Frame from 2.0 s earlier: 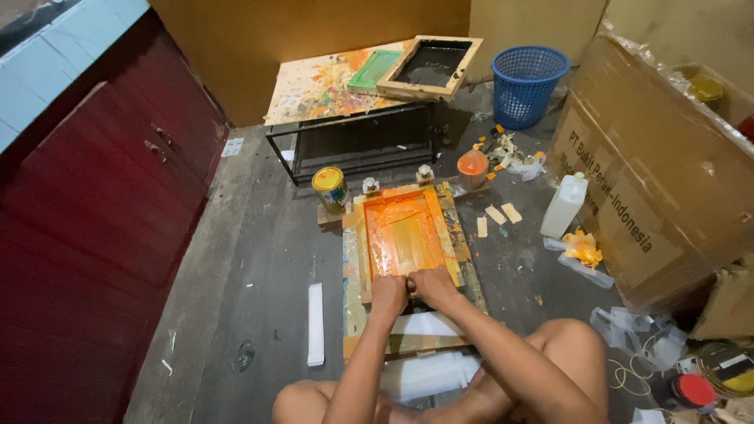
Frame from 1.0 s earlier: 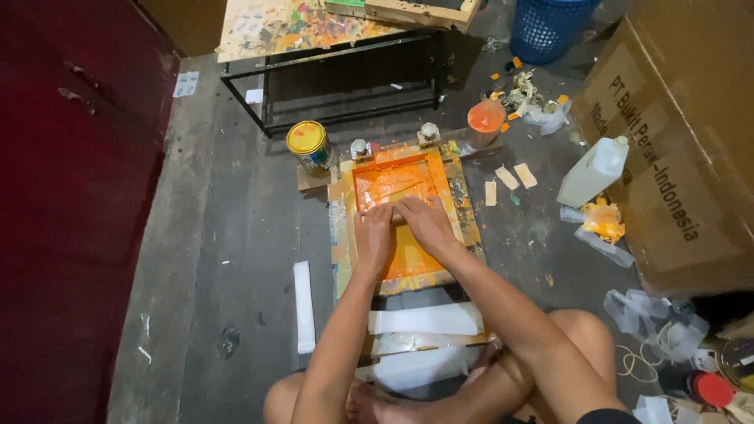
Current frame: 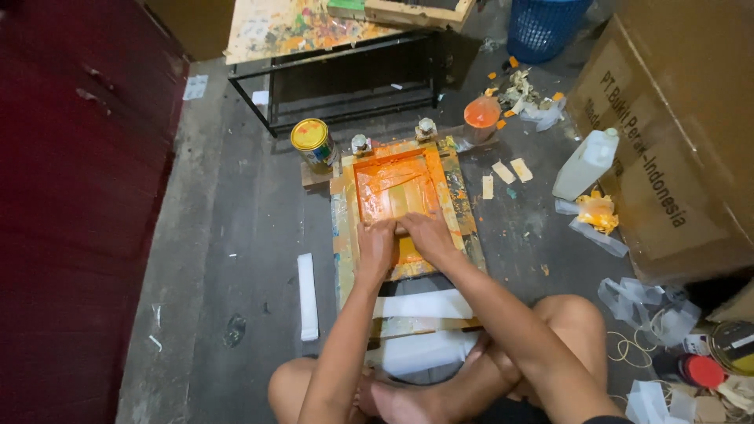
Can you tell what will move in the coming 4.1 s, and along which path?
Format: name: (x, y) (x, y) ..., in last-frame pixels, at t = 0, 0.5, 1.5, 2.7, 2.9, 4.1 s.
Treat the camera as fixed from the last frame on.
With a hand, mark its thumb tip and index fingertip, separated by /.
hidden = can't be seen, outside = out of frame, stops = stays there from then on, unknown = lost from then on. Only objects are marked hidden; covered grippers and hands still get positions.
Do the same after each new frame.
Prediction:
wooden squeegee: (399, 227) (409, 267) (411, 285) (414, 271) (405, 238) (407, 246)
left hand: (392, 231)/(398, 232) (403, 267)/(404, 266) (400, 290)/(407, 286) (404, 279)/(408, 274) (397, 243)/(403, 241) (398, 250)/(404, 253)
right hand: (411, 225)/(399, 226) (421, 264)/(411, 263) (419, 282)/(418, 281) (425, 272)/(420, 269) (421, 243)/(405, 237) (420, 249)/(407, 243)

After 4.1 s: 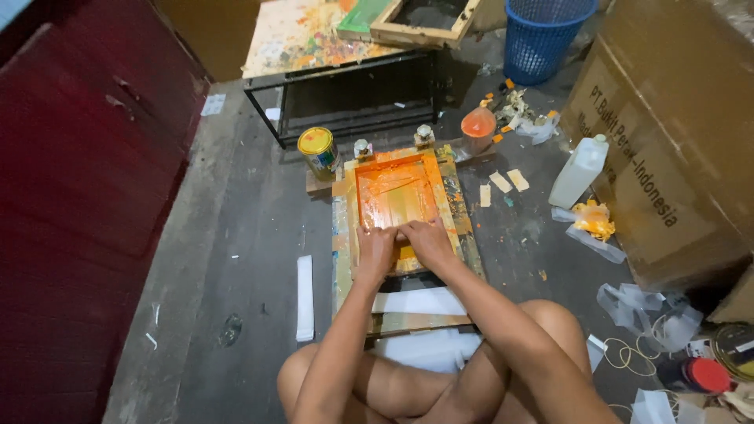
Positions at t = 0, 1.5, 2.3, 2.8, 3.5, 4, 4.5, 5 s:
wooden squeegee: (401, 236) (410, 272) (403, 261) (396, 190) (397, 212) (408, 259) (411, 263) (408, 271)
left hand: (392, 239)/(398, 242) (404, 275)/(404, 272) (397, 268)/(401, 262) (389, 194)/(393, 187) (387, 212)/(394, 215) (399, 263)/(400, 258) (404, 273)/(402, 261) (405, 275)/(404, 269)
right hand: (412, 239)/(400, 232) (423, 269)/(413, 269) (424, 259)/(410, 257) (403, 187)/(392, 185) (406, 211)/(398, 213) (424, 261)/(415, 256) (420, 269)/(418, 262) (417, 268)/(415, 269)

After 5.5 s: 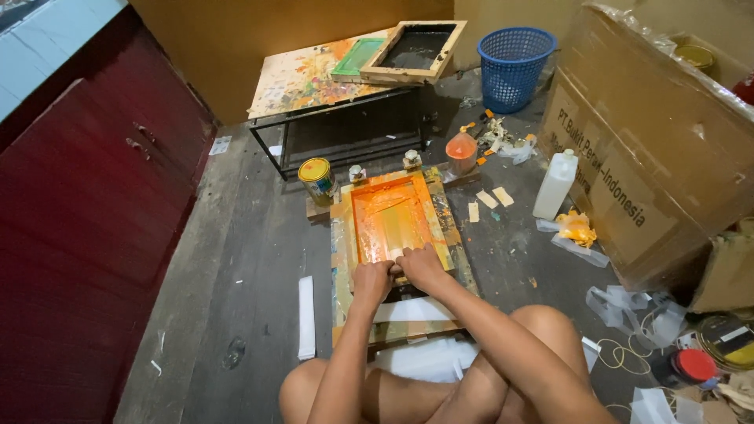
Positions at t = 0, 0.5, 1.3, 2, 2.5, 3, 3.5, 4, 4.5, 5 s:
wooden squeegee: (396, 271) (394, 270) (384, 206) (385, 216) (397, 264) (399, 276) (399, 277) (400, 276) (395, 272) (387, 243)
left hand: (387, 278)/(391, 270) (389, 276)/(390, 271) (378, 214)/(379, 202) (376, 218)/(380, 221) (387, 266)/(391, 265) (386, 277)/(390, 275) (387, 279)/(392, 275) (387, 283)/(392, 277) (385, 281)/(388, 276) (375, 249)/(380, 246)
right hand: (406, 263)/(403, 265) (408, 266)/(402, 265) (393, 206)/(381, 201) (392, 213)/(385, 217) (410, 264)/(396, 264) (409, 275)/(398, 276) (409, 276)/(397, 273) (410, 274)/(396, 271) (410, 267)/(398, 267) (400, 244)/(394, 240)

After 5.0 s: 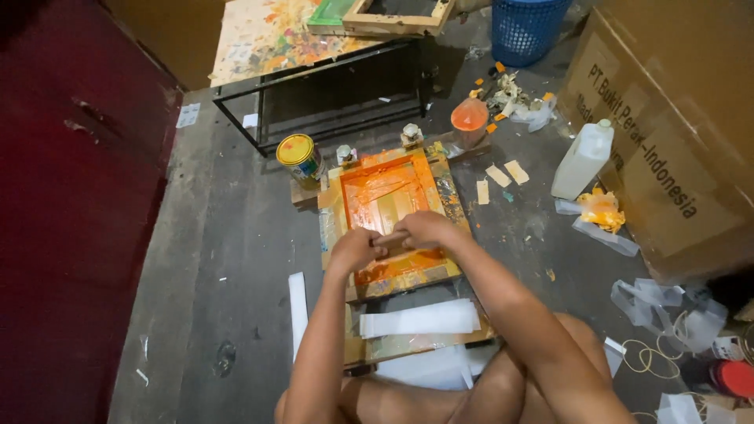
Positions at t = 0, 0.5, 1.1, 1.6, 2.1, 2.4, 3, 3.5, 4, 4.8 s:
wooden squeegee: (391, 241) (382, 177) (394, 231) (406, 269) (408, 273) (409, 278) (409, 283) (406, 269) (383, 192) (383, 213)
left hand: (377, 252)/(383, 245) (377, 183)/(378, 177) (380, 237)/(386, 241) (395, 268)/(392, 268) (395, 279)/(395, 276) (395, 284)/(396, 280) (396, 288)/(397, 282) (397, 281)/(394, 273) (376, 198)/(380, 192) (372, 213)/(381, 219)
right hand: (407, 243)/(399, 236) (393, 175)/(382, 172) (410, 231)/(395, 232) (419, 275)/(411, 265) (421, 284)/(411, 265) (423, 286)/(411, 270) (426, 290)/(413, 278) (423, 273)/(411, 268) (401, 197)/(381, 191) (400, 210)/(382, 211)

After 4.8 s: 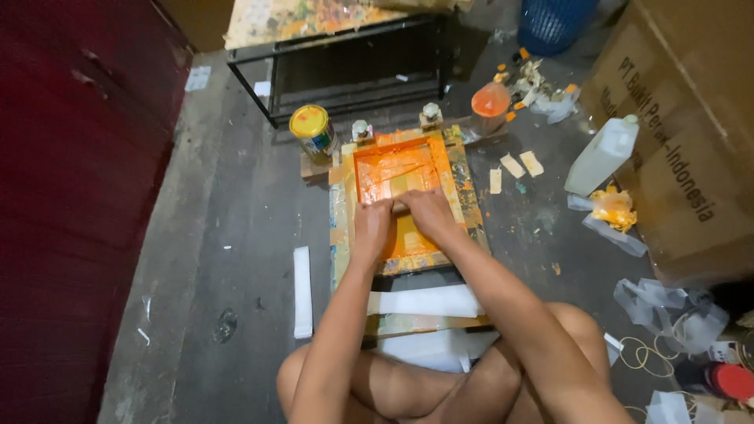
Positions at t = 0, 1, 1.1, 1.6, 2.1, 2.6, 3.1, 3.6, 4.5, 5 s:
wooden squeegee: (398, 206) (409, 261) (409, 263) (411, 263) (412, 278) (410, 268) (399, 210) (396, 188) (410, 265) (412, 272)
left hand: (387, 206)/(396, 212) (404, 267)/(400, 264) (403, 269)/(401, 266) (402, 276)/(402, 267) (401, 287)/(403, 284) (403, 277)/(404, 265) (392, 217)/(399, 204) (388, 190)/(394, 190) (405, 272)/(404, 268) (404, 290)/(404, 270)
right hand: (416, 204)/(398, 204) (426, 263)/(409, 255) (425, 266)/(411, 256) (425, 268)/(414, 263) (424, 281)/(424, 276) (425, 274)/(417, 268) (417, 214)/(399, 210) (405, 185)/(395, 187) (432, 271)/(416, 264) (424, 274)/(420, 266)

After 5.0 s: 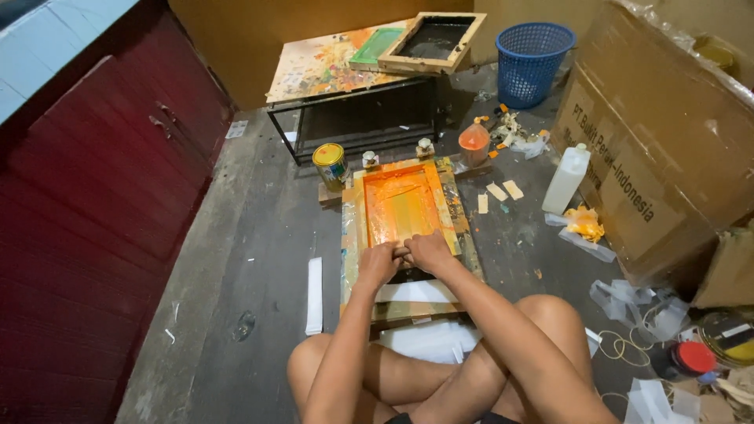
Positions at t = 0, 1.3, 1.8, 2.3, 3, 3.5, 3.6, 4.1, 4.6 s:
wooden squeegee: (403, 252) (436, 223) (432, 222) (431, 175) stops
wooden printing screen with orange ink: (404, 212) (404, 212) (404, 212) (404, 212) (390, 189) (381, 178) (380, 177) (375, 176) (387, 187)
translucent plastic strip: hidden hidden hidden hidden (398, 231) (398, 231) (398, 231) (394, 226) (383, 244)
left hand: (396, 262)/(396, 247) (379, 270)/(377, 253) (380, 269)/(379, 256) (381, 273)/(378, 261) (359, 270)/(350, 251) (405, 270)/(403, 254) (405, 264)/(404, 249) (399, 255)/(401, 260) (382, 272)/(383, 271)
right hand: (412, 252)/(410, 248) (438, 222)/(452, 218) (430, 226)/(440, 213) (417, 267)/(414, 247) (399, 208)/(402, 202) (392, 186)/(394, 180) (390, 185)/(393, 179) (386, 183)/(389, 178) (397, 219)/(399, 210)

